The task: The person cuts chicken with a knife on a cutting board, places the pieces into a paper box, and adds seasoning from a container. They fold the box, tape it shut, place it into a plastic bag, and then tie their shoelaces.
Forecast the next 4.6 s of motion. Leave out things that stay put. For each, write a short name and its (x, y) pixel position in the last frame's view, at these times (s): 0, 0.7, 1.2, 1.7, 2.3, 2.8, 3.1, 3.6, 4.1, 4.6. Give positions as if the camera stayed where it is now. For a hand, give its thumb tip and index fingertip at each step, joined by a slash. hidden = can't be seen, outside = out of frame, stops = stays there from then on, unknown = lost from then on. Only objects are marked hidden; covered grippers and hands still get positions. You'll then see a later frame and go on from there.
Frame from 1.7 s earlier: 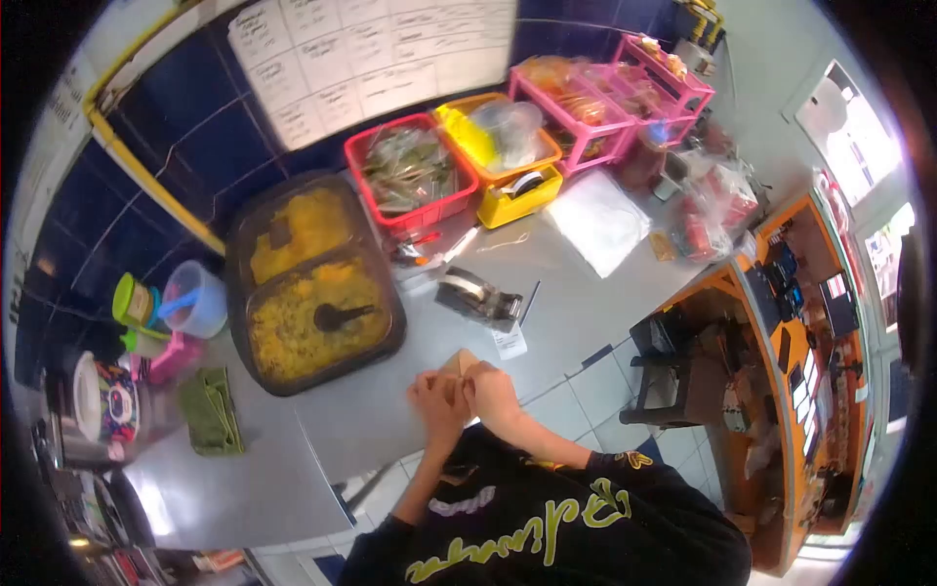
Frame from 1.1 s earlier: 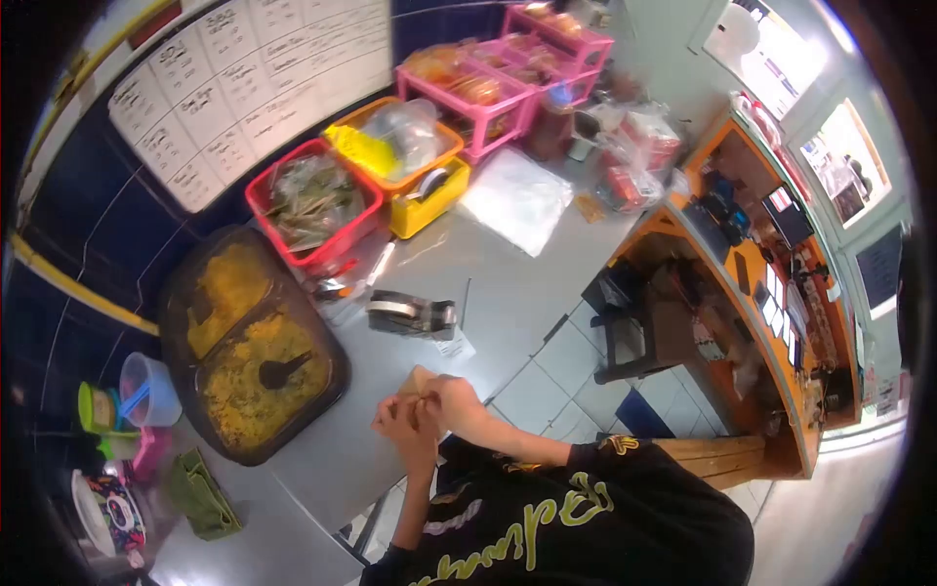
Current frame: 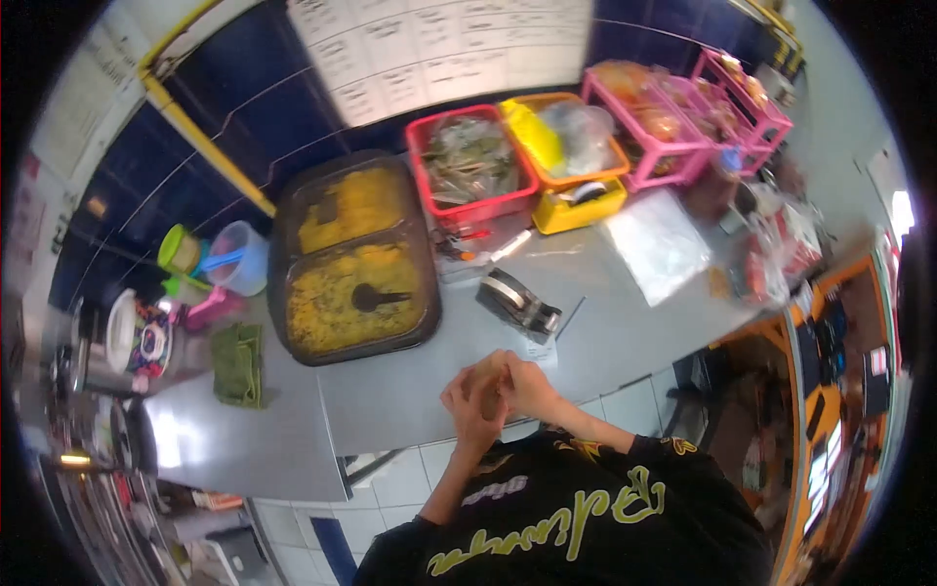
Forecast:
brown paper box: (488, 385) (499, 382) (534, 384) (571, 368) (545, 340) (549, 342) (550, 344) (566, 347) (563, 355) (588, 375)
left hand: (503, 399)/(488, 378) (538, 386)/(512, 384) (551, 400)/(524, 422) (594, 371)/(556, 380) (567, 347)/(533, 357) (569, 348)/(533, 356) (572, 349)/(538, 354) (597, 341)/(569, 346) (596, 347)/(563, 359) (615, 377)/(574, 390)
right hand: (501, 383)/(500, 368) (520, 379)/(510, 361) (550, 382)/(528, 366) (582, 341)/(571, 326) (533, 317)/(536, 319) (617, 367)/(618, 362) (613, 380)/(618, 376) (599, 347)/(598, 325) (570, 331)/(555, 312) (572, 335)/(556, 317)

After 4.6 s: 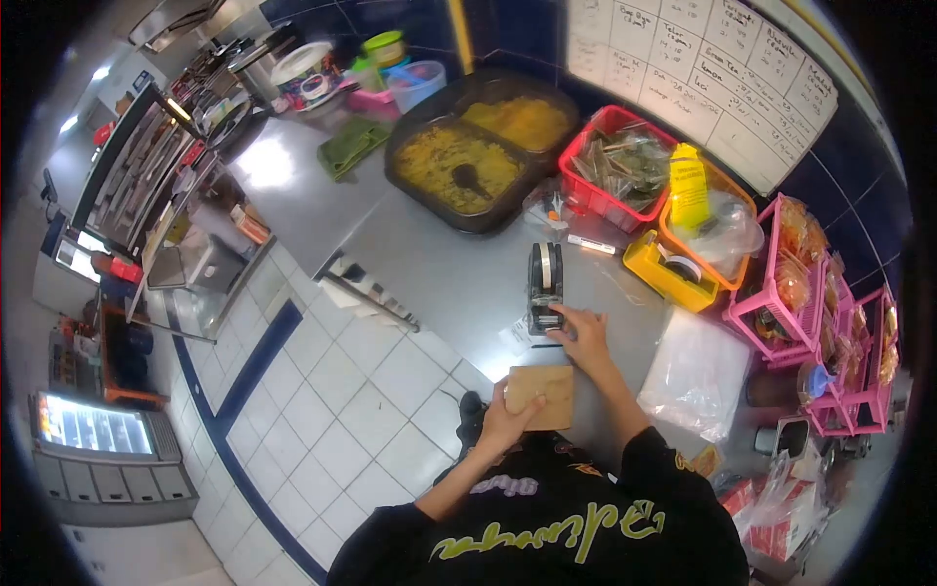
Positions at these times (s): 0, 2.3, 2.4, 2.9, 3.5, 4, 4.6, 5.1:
brown paper box: (540, 397) (385, 236) (393, 243) stops
left hand: (542, 400)/(511, 377) (210, 310)/(218, 306) (230, 312)/(234, 305) (198, 349)/(202, 346) (162, 289)/(164, 286) (160, 306)/(161, 301) (132, 285)/(139, 290) (164, 294)/(168, 300)
right hand: (553, 337)/(557, 310) (293, 225)/(294, 221) (269, 256)/(270, 238) (265, 289)/(271, 287) (211, 342)/(213, 348) (186, 343)/(190, 346) (183, 317)/(187, 319) (180, 299)/(182, 301)

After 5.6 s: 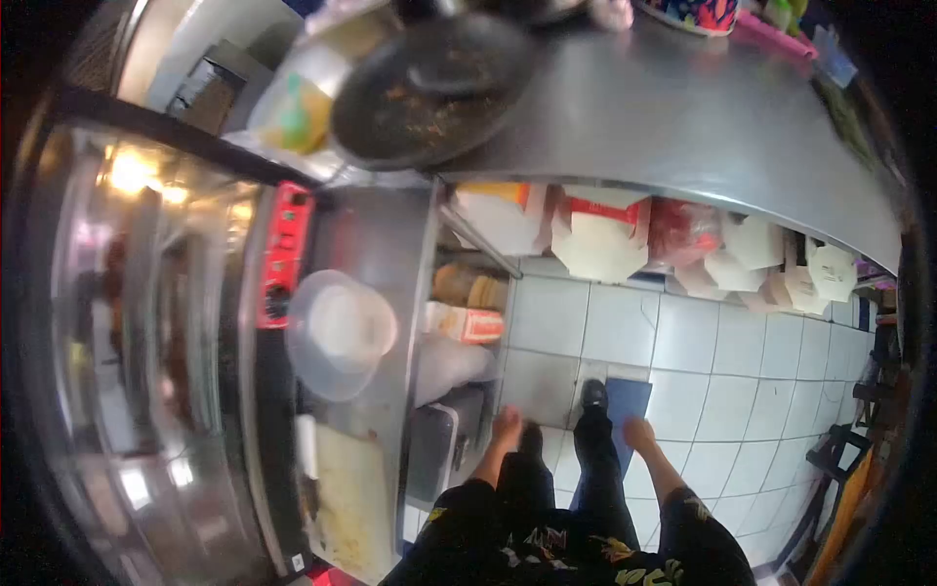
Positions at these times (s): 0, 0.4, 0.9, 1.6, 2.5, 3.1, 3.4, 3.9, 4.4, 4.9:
white, orange and green paper box: (463, 324) (457, 322) (451, 324) (581, 401) (885, 195) (874, 153) stops
left hand: (520, 411)/(516, 408) (496, 343)/(488, 341) (498, 348)/(486, 341) (588, 406)/(583, 397) unknown
right hand: (624, 427)/(625, 428) (461, 327)/(463, 315) (451, 333)/(455, 318) (654, 421)/(641, 413) unknown

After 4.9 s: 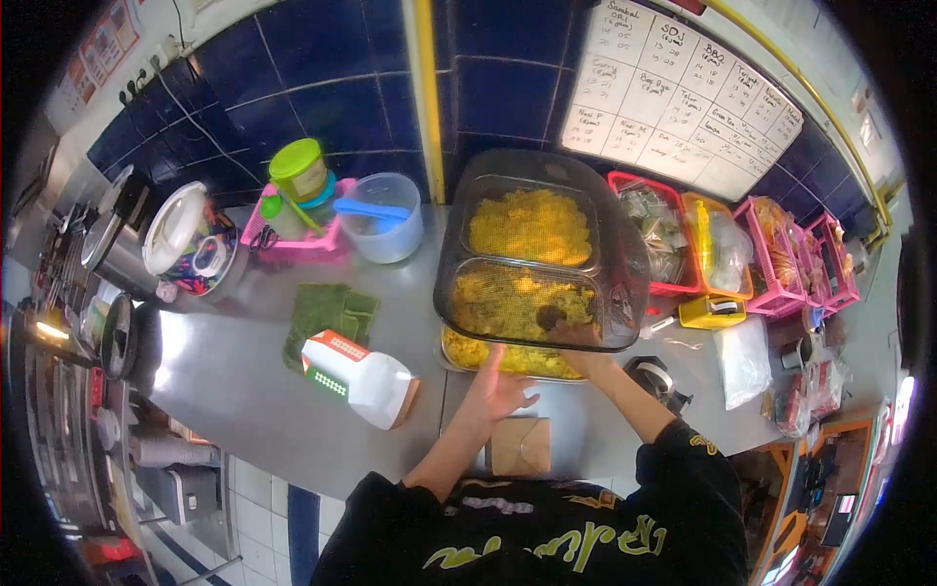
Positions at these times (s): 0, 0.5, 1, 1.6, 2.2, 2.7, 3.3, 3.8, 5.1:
white, orange and green paper box: (360, 378) (360, 378) (360, 378) (360, 378) (360, 378) (360, 378) (360, 378) (360, 378) (412, 456)
dark transparent tray cover: (540, 251) (536, 251) (535, 253) (536, 251) (538, 246) (555, 227) (538, 259) (532, 273) (532, 273)
black serving scoop: (553, 319) (554, 363) (565, 366) (540, 363) (576, 352) (461, 343) (414, 366) (538, 326) (538, 326)
left hand: (493, 340)/(523, 359) (487, 337)/(522, 350) (495, 342)/(530, 345) (488, 331)/(522, 342) (490, 326)/(529, 341) (544, 301)/(572, 295) (544, 337)/(554, 341) (490, 400)/(489, 379) (388, 457)/(375, 440)
right hand: (561, 344)/(559, 339) (580, 379)/(563, 370) (592, 370)/(575, 370) (563, 381)/(557, 374) (592, 350)/(587, 342) (479, 365)/(475, 351) (432, 398)/(425, 385) (517, 441)/(517, 418) (430, 452)/(437, 422)

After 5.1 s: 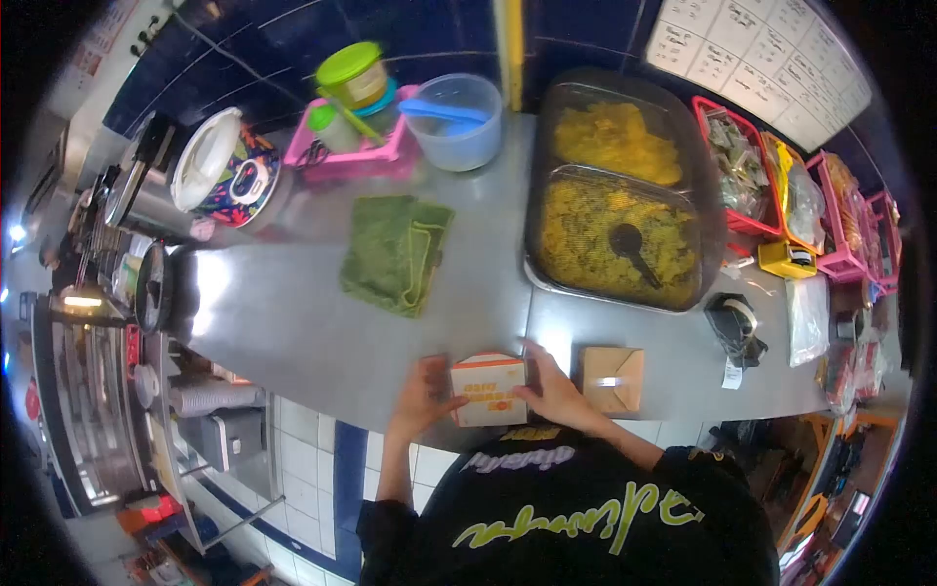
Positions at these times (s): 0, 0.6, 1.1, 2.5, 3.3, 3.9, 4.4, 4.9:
white, orange and green paper box: (488, 390) (474, 400) (657, 440) (778, 427) (786, 448) (723, 379) (733, 375) (733, 376)
small white receipt: (732, 375) (732, 375) (732, 375) (732, 375) (756, 371) (771, 377) (710, 370) (716, 364)
left hand: (466, 393)/(450, 373) (466, 386)/(450, 376) (665, 425)/(653, 409) (785, 431)/(783, 415) (779, 468)/(799, 435) (713, 379)/(715, 362) (726, 393)/(729, 375) (721, 390)/(728, 371)
right hand: (516, 386)/(525, 351) (498, 395)/(501, 364) (696, 431)/(696, 406) (767, 349)/(770, 352) (773, 370)/(773, 364) (785, 384)/(792, 369) (775, 338)/(777, 327) (767, 351)/(769, 356)

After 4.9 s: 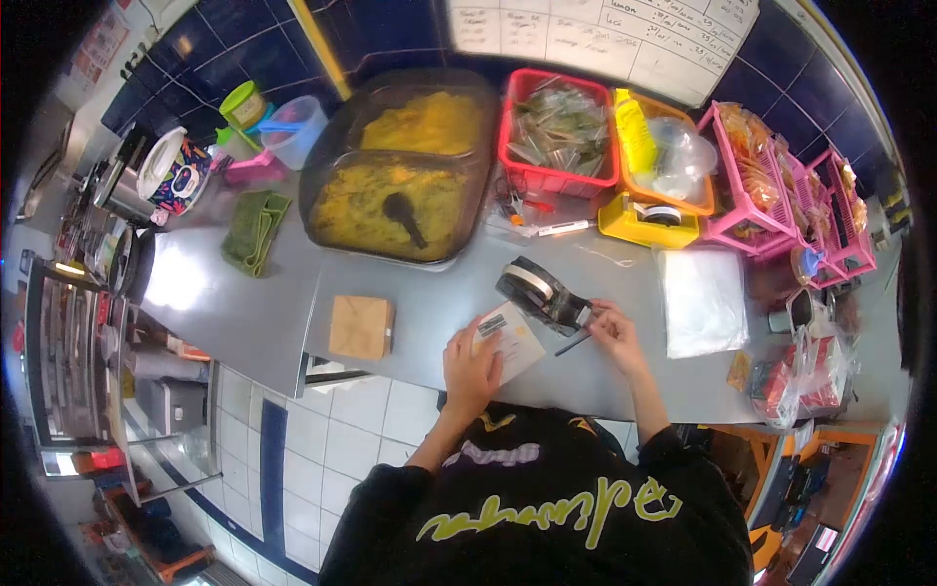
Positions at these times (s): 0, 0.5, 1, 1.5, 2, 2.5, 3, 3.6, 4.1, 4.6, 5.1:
white, orange and green paper box: (507, 341) (501, 360) (491, 351) stops
small white receipt: (493, 328) (484, 341) stops
clear plastic bag: hidden hidden (701, 301) (696, 312) (697, 319) (733, 464) (779, 461) (776, 456) (772, 475) (723, 502) outside
left hand: (496, 358)/(498, 334) (493, 368)/(494, 347) (497, 368)/(516, 338) (592, 378)/(611, 349) (681, 348)/(698, 315) (691, 401)/(727, 344) (815, 453)/(810, 459) (803, 468)/(793, 456) (799, 472)/(799, 460) (706, 496)/(697, 517) outside
right hand: (591, 324)/(595, 330) (500, 340)/(503, 320) (721, 317)/(723, 309) (699, 340)/(702, 338) (689, 350)/(692, 347) (780, 498)/(766, 498) (795, 509)/(793, 509) (816, 543)/(815, 535) (835, 518)/(831, 517) (779, 499)/(775, 506) outside

